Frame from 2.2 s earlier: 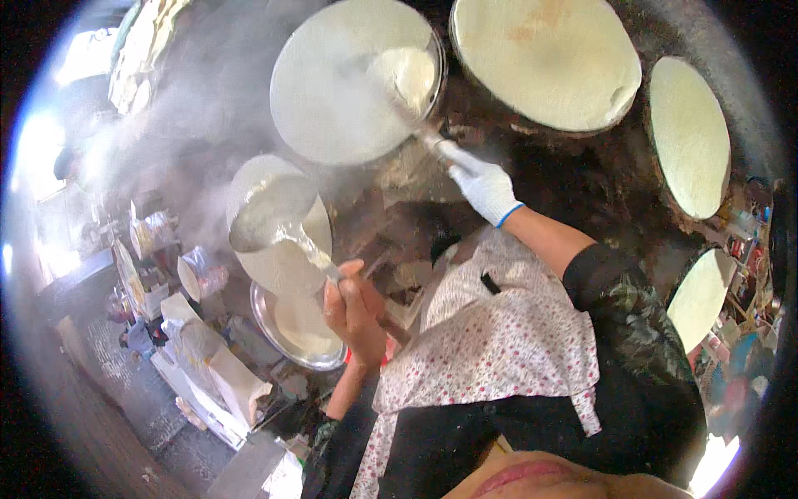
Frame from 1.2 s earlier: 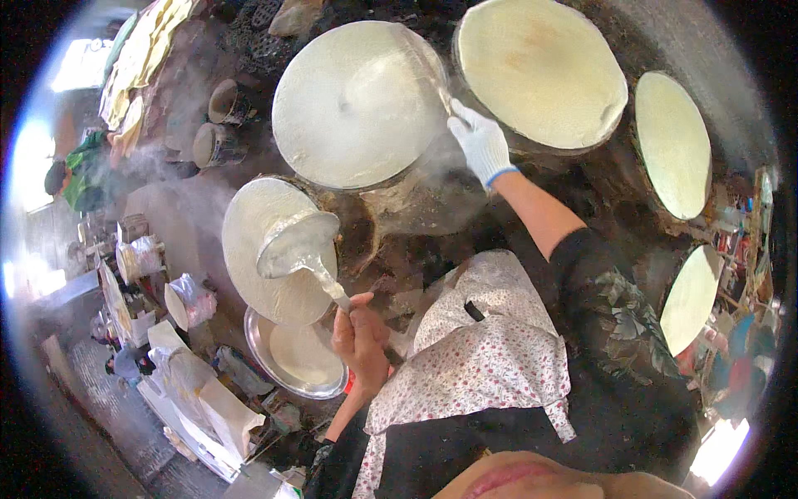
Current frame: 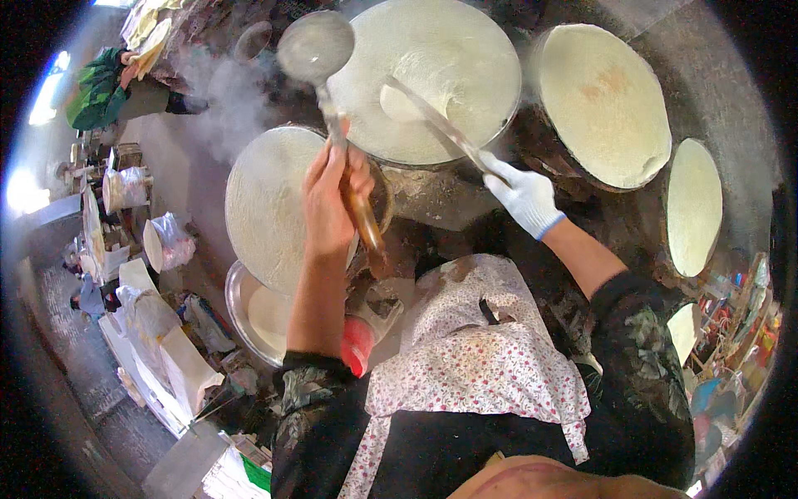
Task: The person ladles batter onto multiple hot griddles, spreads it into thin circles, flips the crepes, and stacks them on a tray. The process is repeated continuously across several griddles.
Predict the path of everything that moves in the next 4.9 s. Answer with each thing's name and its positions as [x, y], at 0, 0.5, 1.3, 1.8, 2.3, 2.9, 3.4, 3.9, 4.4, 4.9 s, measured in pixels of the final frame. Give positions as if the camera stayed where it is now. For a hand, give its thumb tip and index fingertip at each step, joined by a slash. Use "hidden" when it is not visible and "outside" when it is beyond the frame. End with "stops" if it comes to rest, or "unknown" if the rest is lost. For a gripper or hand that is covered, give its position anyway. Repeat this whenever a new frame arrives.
metal ladle with wooden handle: [334, 131] [388, 186] [354, 192] [398, 176] [336, 209] [308, 308] [330, 230] [282, 287] [363, 243] [573, 167]
long flat spreading spatula: [439, 122] [423, 127] [439, 124] [461, 162] [496, 125] [408, 159] [369, 198] [369, 208] [422, 203] [672, 69]
left hand: [333, 150]/[350, 134] [386, 180]/[393, 178] [344, 194]/[359, 174] [398, 169]/[402, 168] [328, 219]/[338, 194] [299, 308]/[301, 287] [330, 225]/[332, 224] [279, 293]/[277, 273] [354, 254]/[378, 222] [568, 172]/[577, 153]
right hand: [484, 168]/[480, 146] [468, 178]/[466, 158] [456, 170]/[456, 150] [497, 220]/[499, 196] [505, 169]/[508, 146] [457, 206]/[453, 181] [432, 227]/[419, 207] [416, 236]/[402, 216] [466, 237]/[450, 213] [658, 123]/[655, 98]

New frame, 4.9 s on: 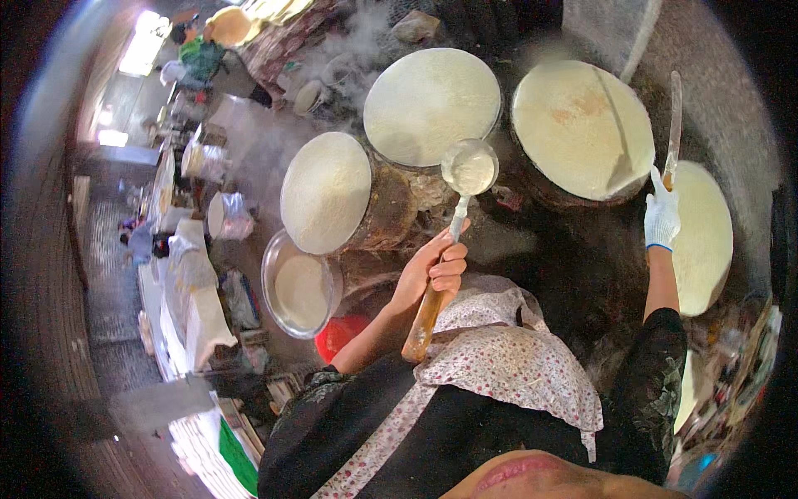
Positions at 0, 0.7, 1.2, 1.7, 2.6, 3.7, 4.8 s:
metal ladle with wooden handle: [454, 231] [463, 214] [452, 198] [493, 189] [518, 176] [561, 214] [500, 236]
long flat spreading spatula: [675, 131] [628, 80] [677, 97] [732, 270] [687, 226] [468, 488] outside
large crepe with browned spot: [582, 130] [588, 111] [612, 104] [695, 213] [658, 247] [531, 439] [518, 440]
left hand: [444, 234]/[465, 219] [456, 220]/[473, 205] [438, 202]/[468, 190] [477, 186]/[508, 182] [510, 175]/[535, 175] [554, 203]/[576, 226] [496, 231]/[521, 239]
right hand: [652, 198]/[650, 168] [638, 157]/[642, 145] [667, 122]/[668, 121] [701, 278]/[704, 274] [645, 309]/[650, 316] [484, 473]/[481, 469] [490, 481]/[482, 484]

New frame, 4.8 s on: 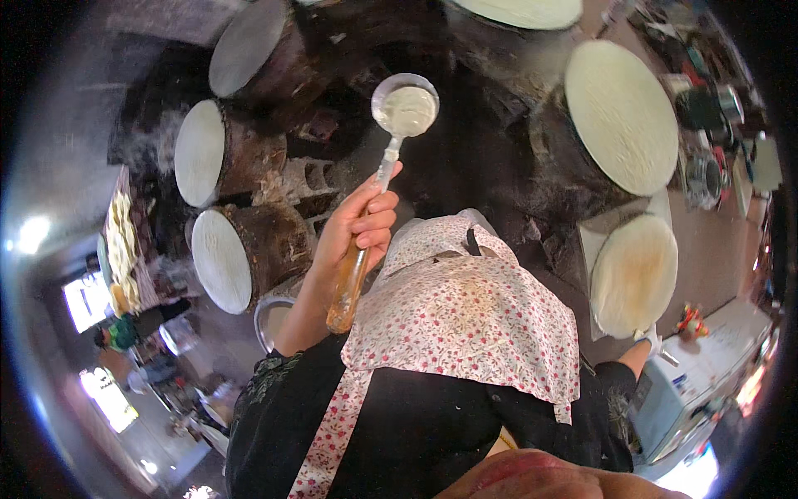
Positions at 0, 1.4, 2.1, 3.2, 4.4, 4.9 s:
metal ladle with wooden handle: [383, 181] [338, 237] [347, 248] [352, 365] [259, 445] [311, 422]
long flat spreading spatula: [666, 356] [479, 83] [481, 85] [314, 271] [245, 410] [228, 360]
left hand: [373, 182]/[398, 164] [333, 258]/[344, 238] [343, 268]/[354, 247] [344, 364]/[337, 364] [257, 446]/[269, 453] [309, 424]/[312, 432]
right hand: [659, 321]/[658, 331] [494, 55]/[494, 54] [502, 55]/[502, 54] [362, 240]/[329, 247] [289, 383]/[264, 388] [286, 337]/[258, 337]

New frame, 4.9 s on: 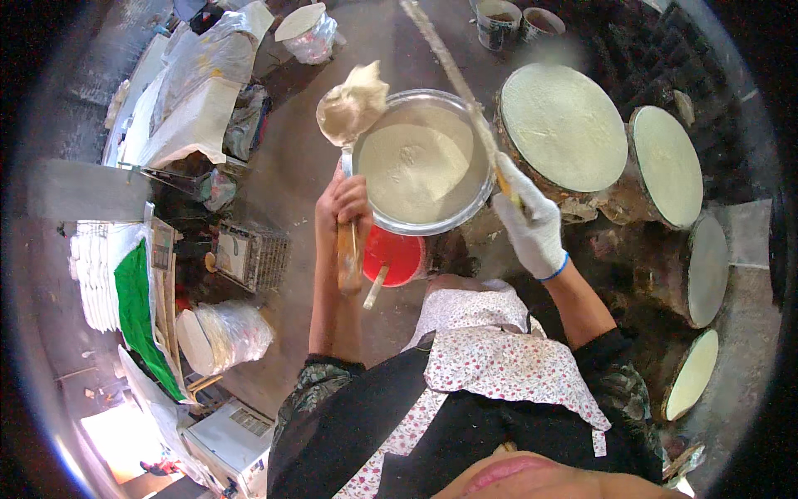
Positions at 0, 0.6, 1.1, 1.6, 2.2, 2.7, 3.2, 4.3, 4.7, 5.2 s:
metal ladle with wooden handle: [348, 175] [646, 171] [714, 286] [698, 292] [718, 249] [707, 249] [705, 241] [700, 255] [695, 269] [685, 274]
long flat spreading spatula: [464, 94] [689, 246] [700, 351] [681, 335] [693, 324] [707, 295] [702, 306] [712, 287] [715, 284] [709, 258]
left hand: [341, 169]/[335, 178] [643, 161]/[638, 160] [718, 284]/[717, 287] [692, 289]/[700, 293] [714, 253]/[720, 248] [699, 252]/[707, 245] [697, 246]/[706, 238] [693, 270]/[699, 252] [687, 288]/[693, 265] [681, 293]/[681, 269]
right hand: [499, 199]/[499, 158] [650, 302]/[662, 288] [674, 368]/[682, 363] [657, 339]/[661, 344] [684, 318]/[685, 325] [695, 297]/[698, 301] [693, 309]/[694, 313] [697, 300]/[700, 295] [698, 303]/[700, 298] [698, 299]/[699, 287]

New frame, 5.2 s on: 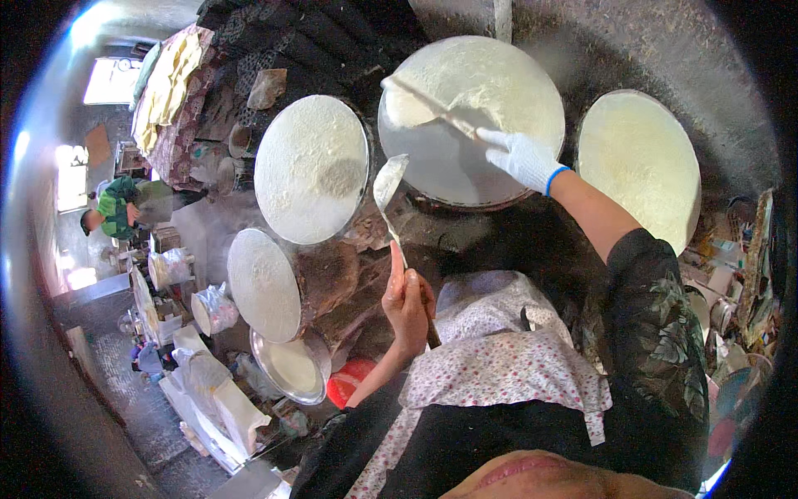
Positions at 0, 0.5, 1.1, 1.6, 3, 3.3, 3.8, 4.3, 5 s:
metal ladle with wooden handle: [397, 240] [385, 245] [382, 173] [363, 227] [290, 255] [308, 254] [334, 261] [367, 248] [349, 234]
long flat spreading spatula: [439, 110] [457, 134] [490, 110] [520, 137] [413, 179] [431, 176] [471, 194] [515, 149] [481, 158]
left hand: [411, 270]/[389, 243] [400, 272]/[377, 244] [396, 198]/[382, 174] [373, 263]/[363, 231] [296, 282]/[286, 247] [311, 283]/[302, 247] [338, 296]/[326, 250] [367, 284]/[356, 240] [349, 270]/[344, 232]
right hand: [501, 154]/[488, 135] [514, 157]/[503, 141] [538, 155]/[529, 137] [556, 214]/[562, 179] [420, 220]/[424, 191] [443, 231]/[448, 206] [470, 242]/[477, 218] [512, 204]/[518, 182] [491, 201]/[501, 188]

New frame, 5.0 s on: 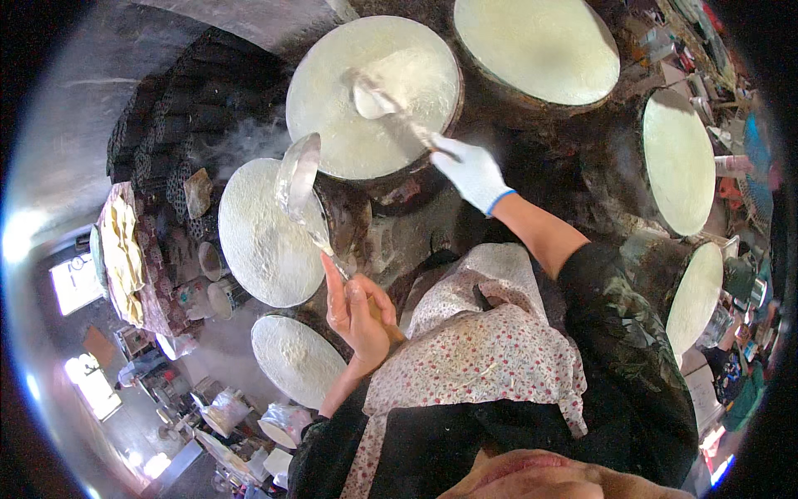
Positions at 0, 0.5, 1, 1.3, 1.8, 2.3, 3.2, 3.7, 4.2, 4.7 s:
metal ladle with wooden handle: [327, 249] [315, 275] [305, 162] [331, 178] [303, 229] [333, 243] [338, 237] [319, 244] [374, 187] [465, 78]
long flat spreading spatula: [401, 115] [439, 95] [402, 112] [417, 97] [430, 115] [447, 132] [437, 134] [413, 121] [415, 184] [560, 46]
left hand: [348, 283]/[322, 253] [336, 300]/[311, 276] [300, 161]/[287, 140] [324, 172]/[316, 157] [295, 229]/[289, 234] [321, 240]/[322, 262] [327, 233]/[323, 254] [307, 240]/[300, 265] [356, 185]/[351, 209] [455, 116]/[464, 59]
right hand: [436, 142]/[438, 128] [458, 149]/[461, 130] [445, 148]/[444, 132] [452, 134]/[451, 115] [440, 138]/[438, 123] [478, 191]/[481, 170] [469, 185]/[460, 178] [448, 177]/[444, 150] [471, 208]/[452, 193] [578, 79]/[570, 80]

